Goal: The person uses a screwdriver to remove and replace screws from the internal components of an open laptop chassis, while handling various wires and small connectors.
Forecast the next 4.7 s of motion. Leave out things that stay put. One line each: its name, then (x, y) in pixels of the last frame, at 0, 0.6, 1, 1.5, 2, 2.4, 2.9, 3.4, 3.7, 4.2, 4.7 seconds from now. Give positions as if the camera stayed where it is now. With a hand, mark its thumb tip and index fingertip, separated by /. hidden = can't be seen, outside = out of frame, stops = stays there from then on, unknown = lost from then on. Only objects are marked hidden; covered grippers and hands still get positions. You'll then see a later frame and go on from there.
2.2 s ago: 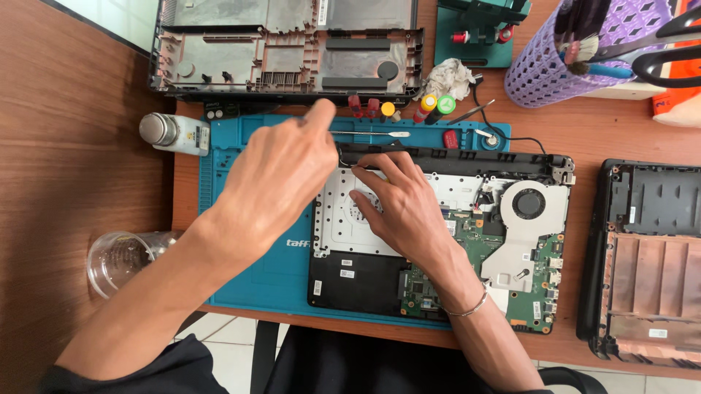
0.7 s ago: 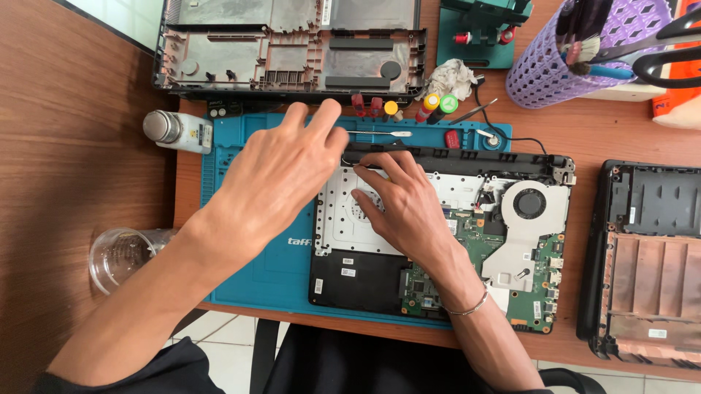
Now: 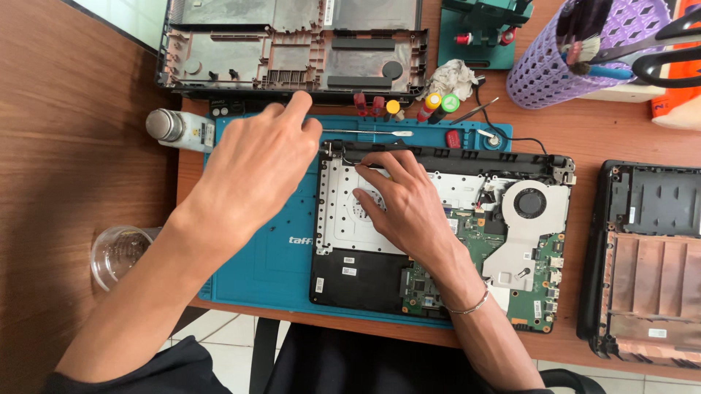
lime-green precision screwdriver: hidden (335, 168) (341, 174) (342, 177) (347, 179) hidden hidden hidden (300, 158) (237, 231) (209, 193)
left hand: (285, 147)/(286, 141) (330, 175)/(317, 161) (334, 181)/(320, 168) (329, 182)/(321, 172) (321, 182)/(326, 175) (301, 154)/(307, 147) (303, 152)/(306, 148) (298, 156)/(303, 145) (295, 163)/(283, 153) (234, 237)/(227, 231) (207, 203)/(192, 215)
right hand: (359, 193)/(358, 170) (356, 191)/(360, 165) (358, 188)/(364, 180) (357, 189)/(369, 184) (356, 189)/(369, 182) (359, 191)/(365, 170) (360, 191)/(364, 168) (359, 189)/(363, 168) (358, 188)/(361, 168) (287, 228)/(285, 213) (287, 216)/(287, 206)

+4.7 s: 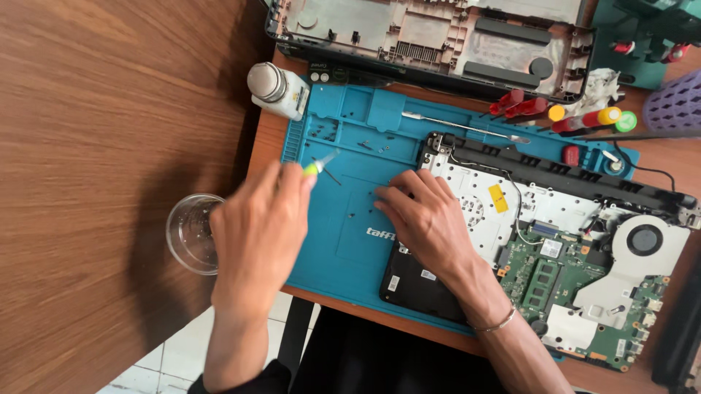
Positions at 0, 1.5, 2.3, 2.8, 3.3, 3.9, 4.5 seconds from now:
lime-green precision screwdriver: (313, 169) (346, 206) (431, 204) (455, 208) (456, 207) (454, 210) (445, 153)
left hand: (311, 179)/(290, 188) (343, 210)/(326, 214) (429, 207)/(418, 200) (447, 210)/(440, 201) (446, 210)/(439, 203) (451, 217)/(439, 209) (442, 160)/(426, 156)
right hand: (380, 207)/(383, 196) (386, 213)/(388, 181) (487, 211)/(482, 192) (499, 215)/(513, 187) (491, 219)/(500, 189) (474, 220)/(484, 187) (481, 213)/(492, 181)

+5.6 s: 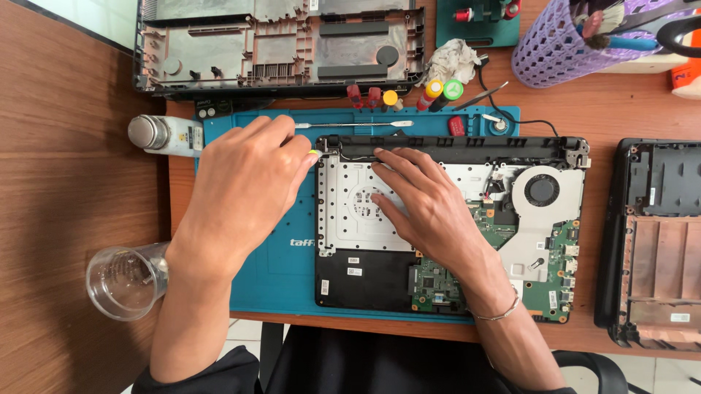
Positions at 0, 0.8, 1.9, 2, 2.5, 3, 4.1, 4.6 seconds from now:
lime-green precision screwdriver: (313, 152) hidden (298, 165) (303, 173) (299, 224) (292, 220) (297, 143) (297, 141)
left hand: (310, 161)/(296, 159) (307, 159)/(311, 153) (302, 171)/(287, 170) (307, 179)/(294, 179) (294, 229)/(304, 220) (286, 228)/(303, 225) (295, 143)/(292, 142) (295, 137)/(289, 139)
right hand: (375, 198)/(375, 167) (375, 199)/(375, 167) (376, 199)/(373, 167) (376, 200)/(373, 168) (384, 194)/(380, 164) (389, 193)/(387, 164) (372, 187)/(370, 156) (373, 186)/(367, 155)

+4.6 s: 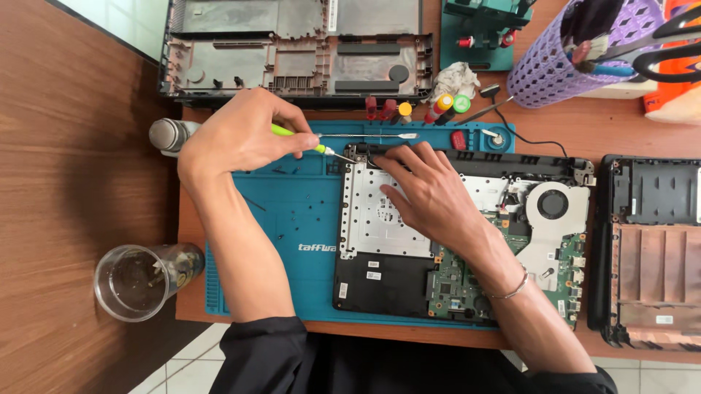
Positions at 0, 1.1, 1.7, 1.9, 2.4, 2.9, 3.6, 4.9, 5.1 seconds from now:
left hand: (313, 141)/(306, 143) (320, 136)/(313, 133) (314, 136)/(306, 132) (309, 136)/(301, 132) (306, 136)/(300, 130) (316, 138)/(307, 133) (320, 133)/(312, 132) (319, 131)/(308, 138) (319, 132)/(307, 139)
right hand: (384, 190)/(379, 160) (379, 199)/(377, 157) (365, 167)/(368, 158) (373, 166)/(371, 163) (368, 164)/(372, 158) (364, 168)/(367, 157) stops

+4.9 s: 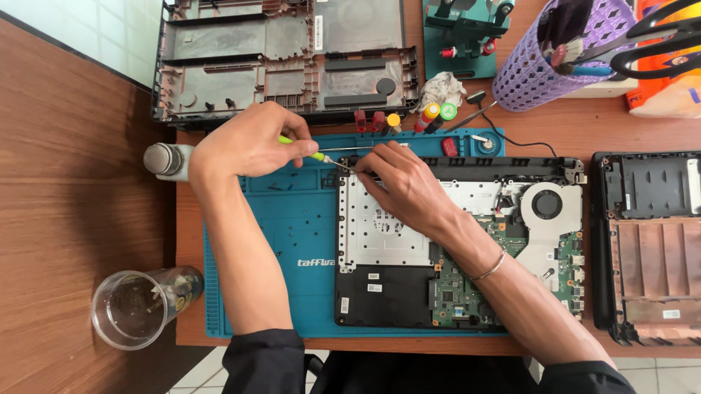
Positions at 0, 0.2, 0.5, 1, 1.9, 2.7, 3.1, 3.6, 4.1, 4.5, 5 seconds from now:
lime-green precision screwdriver: (313, 153) (312, 155) (312, 153) (331, 195) (326, 190) (306, 154) (313, 159) (311, 159) (309, 170) (302, 180) (310, 197)
left hand: (314, 147)/(304, 154) (314, 148)/(303, 155) (311, 147)/(302, 155) (331, 191)/(323, 190) (326, 190)/(320, 186) (304, 149)/(296, 149) (311, 153)/(304, 157) (312, 154)/(306, 160) (308, 166)/(304, 167) (301, 179)/(299, 178) (310, 195)/(307, 194)
right hand: (360, 178)/(364, 171) (359, 178)/(363, 172) (360, 176)/(363, 168) (380, 209)/(381, 201) (376, 205)/(379, 198) (361, 176)/(365, 169) (361, 181)/(363, 172) (360, 180)/(363, 172) (358, 177)/(361, 168) (362, 176)/(357, 163) (361, 179)/(356, 163)

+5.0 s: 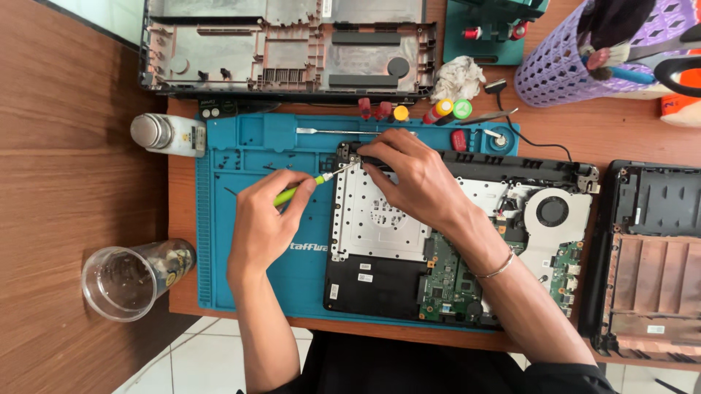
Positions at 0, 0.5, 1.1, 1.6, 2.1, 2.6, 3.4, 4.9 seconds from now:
lime-green precision screwdriver: (311, 184) (310, 187) (314, 188) (288, 193) (314, 187) (315, 188) (317, 190) (225, 227)
left hand: (312, 182)/(308, 180) (311, 186)/(308, 184) (314, 186)/(311, 185) (288, 192)/(285, 188) (315, 187)/(311, 184) (318, 185)/(313, 182) (319, 188)/(314, 188) (225, 227)/(222, 222)
right hand: (367, 169)/(363, 152) (365, 168)/(362, 146) (365, 167)/(361, 151) (364, 167)/(361, 154) (366, 166)/(363, 148) (367, 165)/(363, 148) (360, 173)/(362, 153) (306, 191)/(298, 183)

